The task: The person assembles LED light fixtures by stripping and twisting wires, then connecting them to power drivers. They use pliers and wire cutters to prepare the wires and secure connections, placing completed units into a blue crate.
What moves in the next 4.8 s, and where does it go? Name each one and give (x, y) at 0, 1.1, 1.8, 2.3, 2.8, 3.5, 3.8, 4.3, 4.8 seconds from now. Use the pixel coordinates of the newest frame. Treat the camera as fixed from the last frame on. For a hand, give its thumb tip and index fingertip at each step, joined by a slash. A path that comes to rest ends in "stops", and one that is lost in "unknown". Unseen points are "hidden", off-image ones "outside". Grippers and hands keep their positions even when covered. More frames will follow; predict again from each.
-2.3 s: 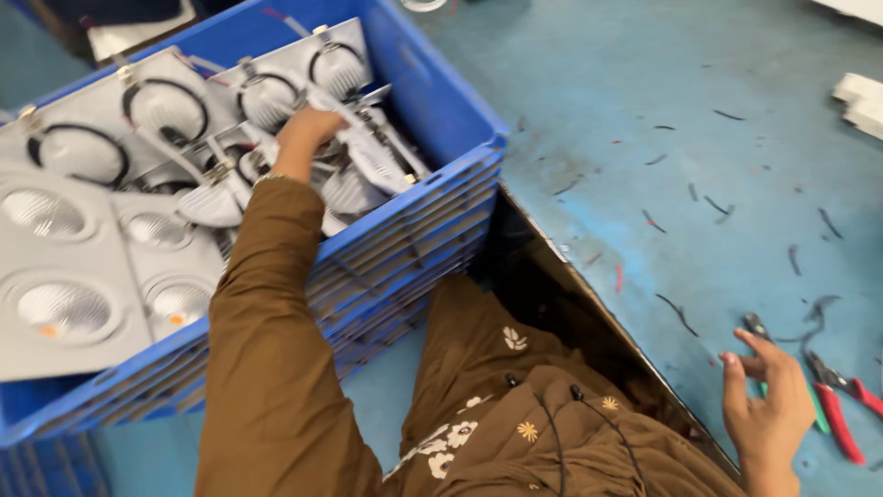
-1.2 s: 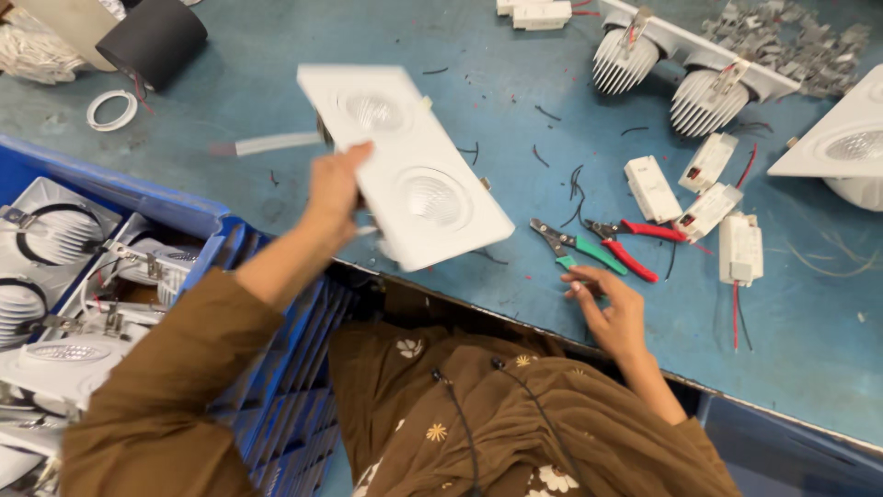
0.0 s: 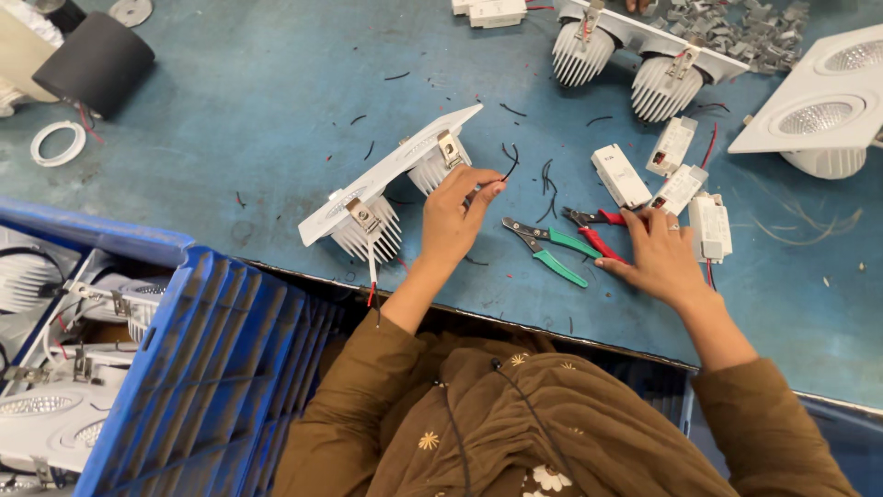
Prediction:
white double-lamp LED fixture: (393, 185) (389, 181) (385, 187) (385, 193) (413, 179) stops
red-handled wire cutters: (597, 231) (547, 220) (615, 215) (558, 231) (529, 243) (540, 244) (546, 248) (537, 260) (540, 261)
left hand: (503, 186)/(500, 178) (507, 194)/(510, 187) (455, 265)/(445, 231) (381, 285)/(383, 272) (479, 213)/(484, 200) (497, 233)/(498, 227) (504, 230)/(503, 222) stops
right hand: (602, 265)/(626, 213) (533, 238)/(558, 201) (637, 201)/(599, 205) (568, 227)/(533, 224) (517, 270)/(523, 230) (540, 266)/(544, 229) (544, 266)/(543, 250) (531, 285)/(523, 256) (534, 285)/(527, 266)

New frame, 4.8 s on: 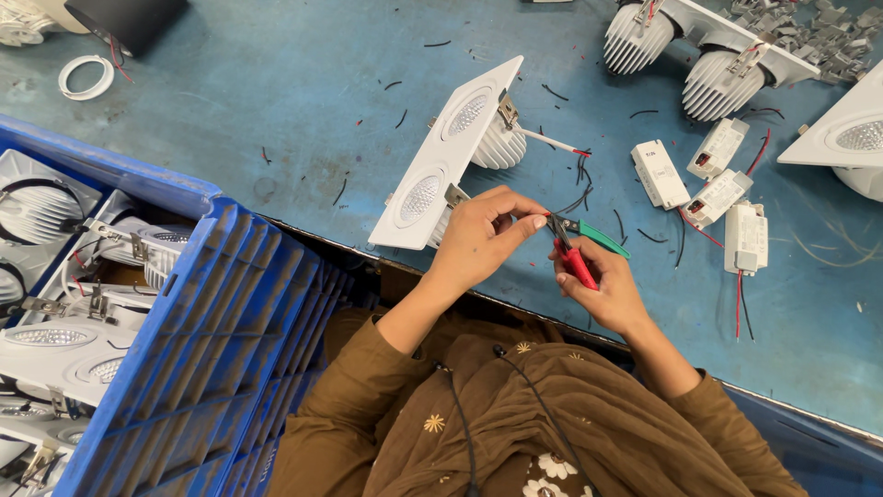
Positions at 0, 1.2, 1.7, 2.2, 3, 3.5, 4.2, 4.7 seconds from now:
red-handled wire cutters: (571, 254) (640, 209) (650, 222) stops
green-handled wire stripper: (582, 237) (582, 237) (623, 226) (571, 225) (566, 226) (570, 230) (545, 239) (579, 230)
left hand: (540, 223)/(542, 214) (531, 216)/(531, 207) (529, 209)/(520, 202) (525, 216)/(524, 209) (527, 221)/(528, 212) (528, 224)/(530, 214) (523, 211)/(526, 204) (501, 217)/(511, 215)
right hand: (560, 278)/(554, 258) (605, 223)/(634, 193) (611, 235)/(619, 224) (559, 248)/(552, 224) (574, 250)/(565, 219) (572, 250)/(568, 231) (551, 257)/(530, 252) (607, 229)/(567, 244)

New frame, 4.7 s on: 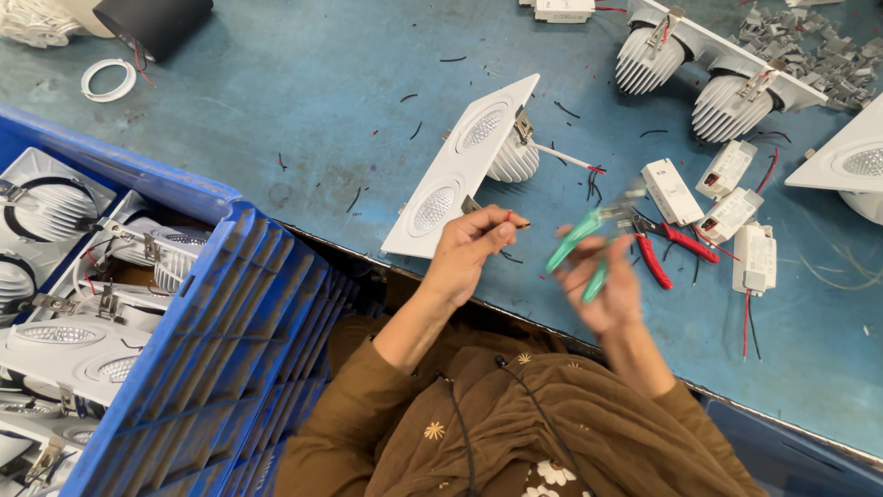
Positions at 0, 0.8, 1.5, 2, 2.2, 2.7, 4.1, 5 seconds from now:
green-handled wire stripper: (596, 237) (568, 253) (554, 264) (616, 242) (586, 247) (571, 244) (643, 232) (612, 240)
left hand: (513, 227)/(523, 225) (535, 240)/(537, 234) (536, 230)/(537, 238) (526, 236)/(525, 231) (531, 240)/(532, 240) (533, 250)/(535, 248) (518, 236)/(522, 238) (541, 260)/(535, 253)
right hand: (617, 243)/(577, 257) (574, 286)/(552, 242) (557, 280)/(535, 282) (593, 263)/(577, 256) (586, 273)/(567, 240) (581, 270)/(560, 243) (630, 235)/(613, 241) (551, 255)/(561, 245)

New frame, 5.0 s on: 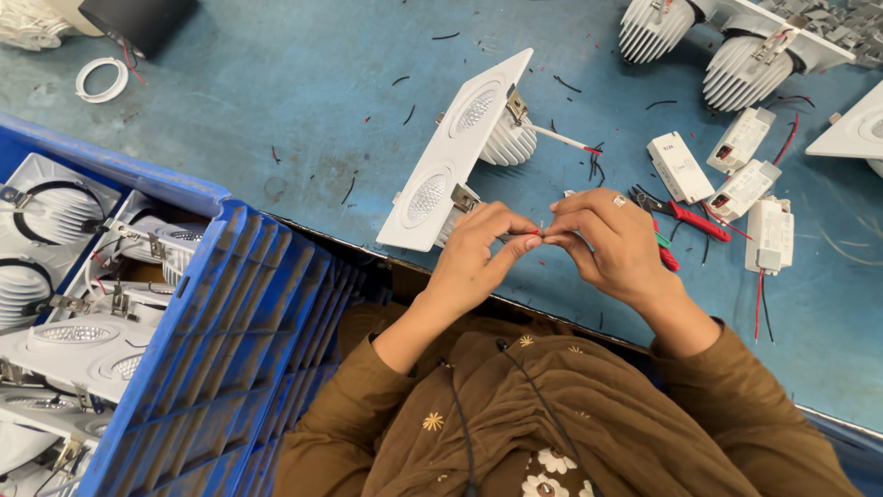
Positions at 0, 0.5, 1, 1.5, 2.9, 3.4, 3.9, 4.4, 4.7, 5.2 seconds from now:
left hand: (536, 244)/(530, 237) (543, 250)/(546, 247) (538, 253)/(534, 249) (540, 244)/(542, 244) (540, 256)/(538, 249) (535, 249)/(532, 244) (537, 264)/(536, 260) (542, 262)/(545, 259) (546, 260)/(545, 258) (542, 258)/(534, 260)
right hand: (547, 238)/(556, 227) (562, 266)/(552, 275) (555, 247)/(554, 243) (558, 254)/(554, 257) (571, 268)/(570, 257) (546, 261)/(547, 257) (551, 258)/(551, 246) (567, 266)/(561, 274) (576, 298)/(576, 291) (556, 260)/(564, 259)

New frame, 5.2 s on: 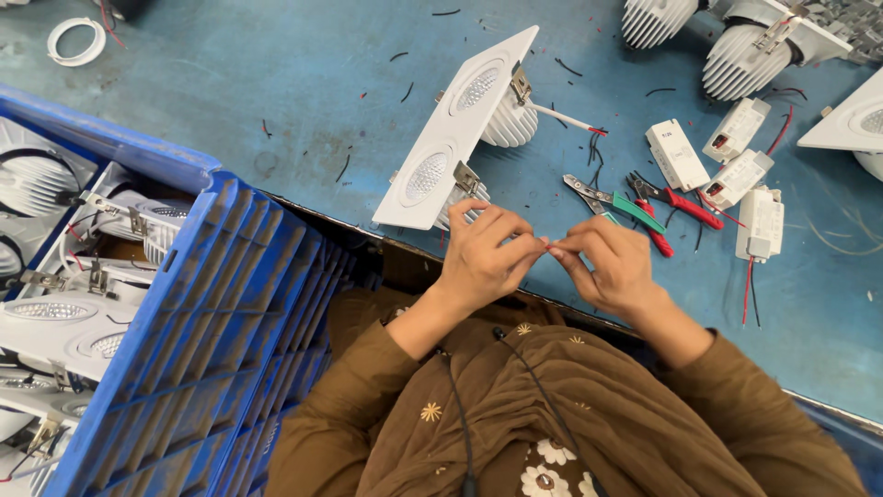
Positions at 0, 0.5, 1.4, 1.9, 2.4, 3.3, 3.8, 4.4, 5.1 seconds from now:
white double-lamp LED fixture: (462, 128) (457, 128) (400, 119) (404, 132) (421, 132) stops
green-handled wire stripper: (607, 204) (607, 204) (651, 206) (604, 185) (577, 165) (558, 203) (558, 202) (559, 213) (558, 187)
left hand: (541, 245)/(534, 247) (522, 256)/(503, 195) (439, 171)/(420, 155) (517, 181)/(515, 174) (532, 193)/(532, 185) (517, 189)/(519, 178) (521, 192)/(521, 184) (519, 188)/(519, 181) (498, 191)/(501, 186)
right hand: (554, 248)/(562, 246) (614, 227)/(615, 226) (660, 199)/(643, 209) (569, 212)/(568, 205) (548, 189)/(541, 184) (562, 231)/(546, 184) (567, 226)/(557, 184) (542, 229)/(551, 218) (556, 202)/(548, 187)

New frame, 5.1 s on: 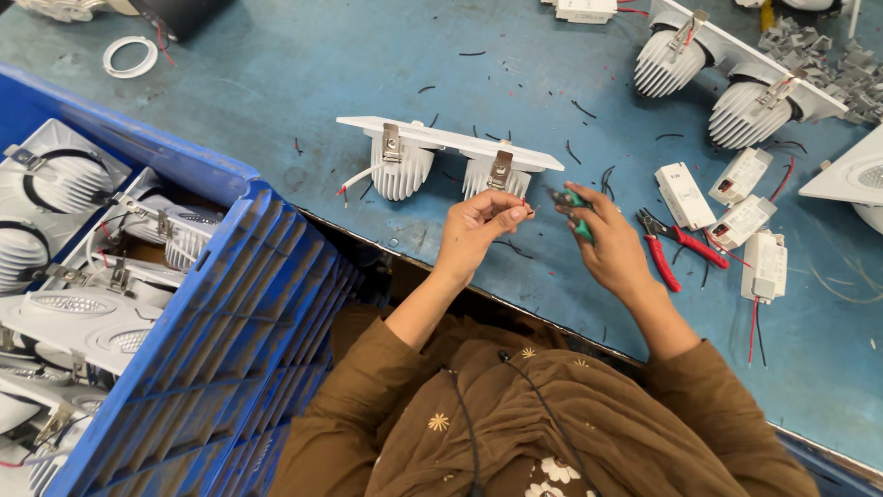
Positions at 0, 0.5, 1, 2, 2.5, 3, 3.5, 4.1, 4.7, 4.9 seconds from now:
green-handled wire stripper: (577, 213) (554, 213) (570, 225) (578, 234) (583, 240) stops
left hand: (519, 213)/(522, 208) (514, 221)/(517, 215) (514, 224)/(516, 220) (528, 226)/(533, 226) (534, 238)/(532, 232) (535, 244)/(536, 235) stops
right hand: (572, 229)/(566, 214) (574, 239)/(546, 207) (556, 237)/(594, 235) (543, 233)/(547, 220) (544, 240)/(552, 236) (553, 271)/(546, 270) (546, 243)/(552, 239) (555, 259)/(563, 247) (544, 261)/(540, 259) (553, 266)/(552, 255)

